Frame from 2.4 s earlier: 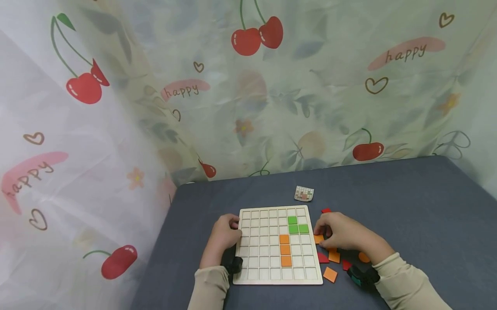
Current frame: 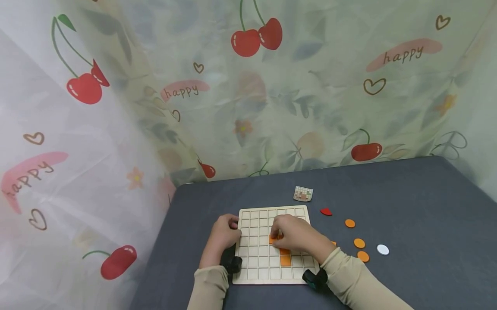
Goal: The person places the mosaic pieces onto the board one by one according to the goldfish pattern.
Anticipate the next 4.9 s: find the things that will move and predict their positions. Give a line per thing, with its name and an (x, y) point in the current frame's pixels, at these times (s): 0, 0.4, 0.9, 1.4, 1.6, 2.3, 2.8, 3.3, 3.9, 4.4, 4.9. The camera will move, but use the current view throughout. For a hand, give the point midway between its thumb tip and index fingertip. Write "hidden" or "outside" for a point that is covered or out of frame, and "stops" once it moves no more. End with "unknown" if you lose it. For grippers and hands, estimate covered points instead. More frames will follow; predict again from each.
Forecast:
orange square tile: (333, 244) (333, 244) (333, 244) (333, 244) (333, 244) (332, 243) (333, 239) (333, 238) (323, 236) (289, 240) (273, 251)
right hand: (271, 239) (272, 239) (285, 226) (315, 234) (322, 240) (322, 241) (324, 236) (326, 239) (316, 235) (286, 239) (272, 249)

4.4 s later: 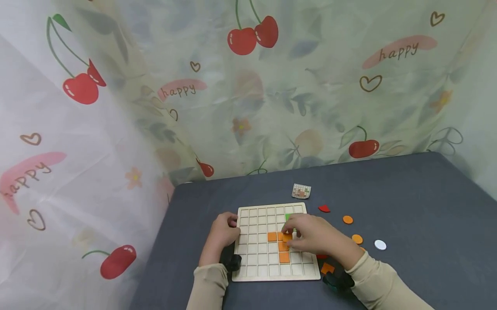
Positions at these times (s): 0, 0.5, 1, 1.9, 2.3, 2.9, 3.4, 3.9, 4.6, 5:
orange square tile: (287, 237) (272, 249) stops
right hand: (284, 236) (270, 246) (271, 247) (270, 248) (270, 247) (290, 233) (317, 243) (321, 248) (323, 249) (317, 244)

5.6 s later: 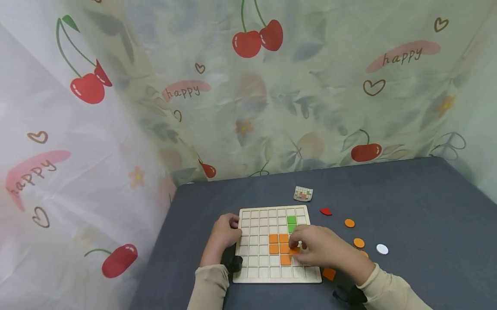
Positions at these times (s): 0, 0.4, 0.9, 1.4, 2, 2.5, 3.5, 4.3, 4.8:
orange square tile: (294, 251) (279, 260) (274, 261) stops
red quarter-circle tile: (326, 212) (326, 212) (326, 212) (326, 212) (326, 212) (326, 212) (327, 209) (324, 212) (309, 230)
right hand: (291, 249) (277, 257) (274, 260) (273, 259) (277, 257) (307, 242) (322, 211) (316, 214) (303, 229)

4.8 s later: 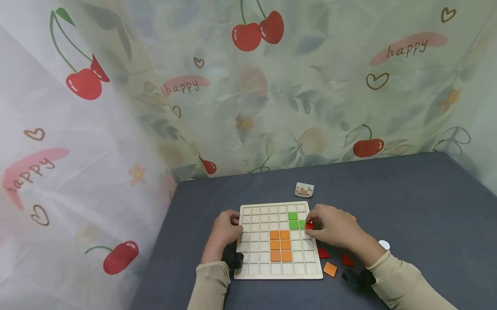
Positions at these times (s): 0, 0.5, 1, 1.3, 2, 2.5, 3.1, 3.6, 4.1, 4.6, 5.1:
red quarter-circle tile: (310, 226) (298, 252) stops
right hand: (304, 226) (292, 252) (291, 254) (292, 255) (293, 254) (293, 254) (294, 254) (293, 254) (293, 253) (296, 244) (335, 233)

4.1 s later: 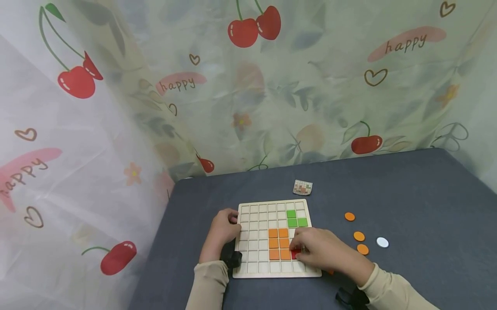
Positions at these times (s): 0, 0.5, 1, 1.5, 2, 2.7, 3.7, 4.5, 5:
orange square tile: (329, 271) (329, 271) (329, 271) (329, 271) (329, 271) (329, 267) (322, 256) (265, 232) (263, 234)
right hand: (292, 252) (295, 242) (333, 230) (353, 243) (344, 248) (324, 268) (316, 255) (264, 231) (261, 232)

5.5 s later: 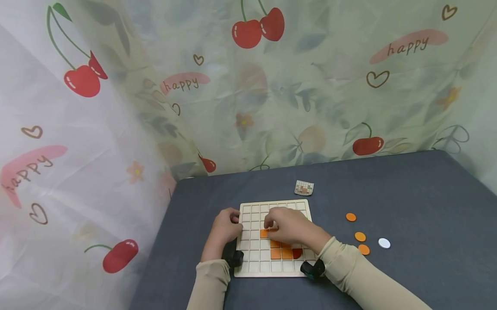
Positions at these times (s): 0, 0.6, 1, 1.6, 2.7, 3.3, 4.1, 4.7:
red quarter-circle tile: (324, 251) (324, 251) (324, 251) (324, 251) (325, 244) (284, 222) (264, 224) (264, 224)
right hand: (266, 229) (313, 219) (337, 226) (320, 251) (320, 242) (282, 222) (264, 222) (263, 222)

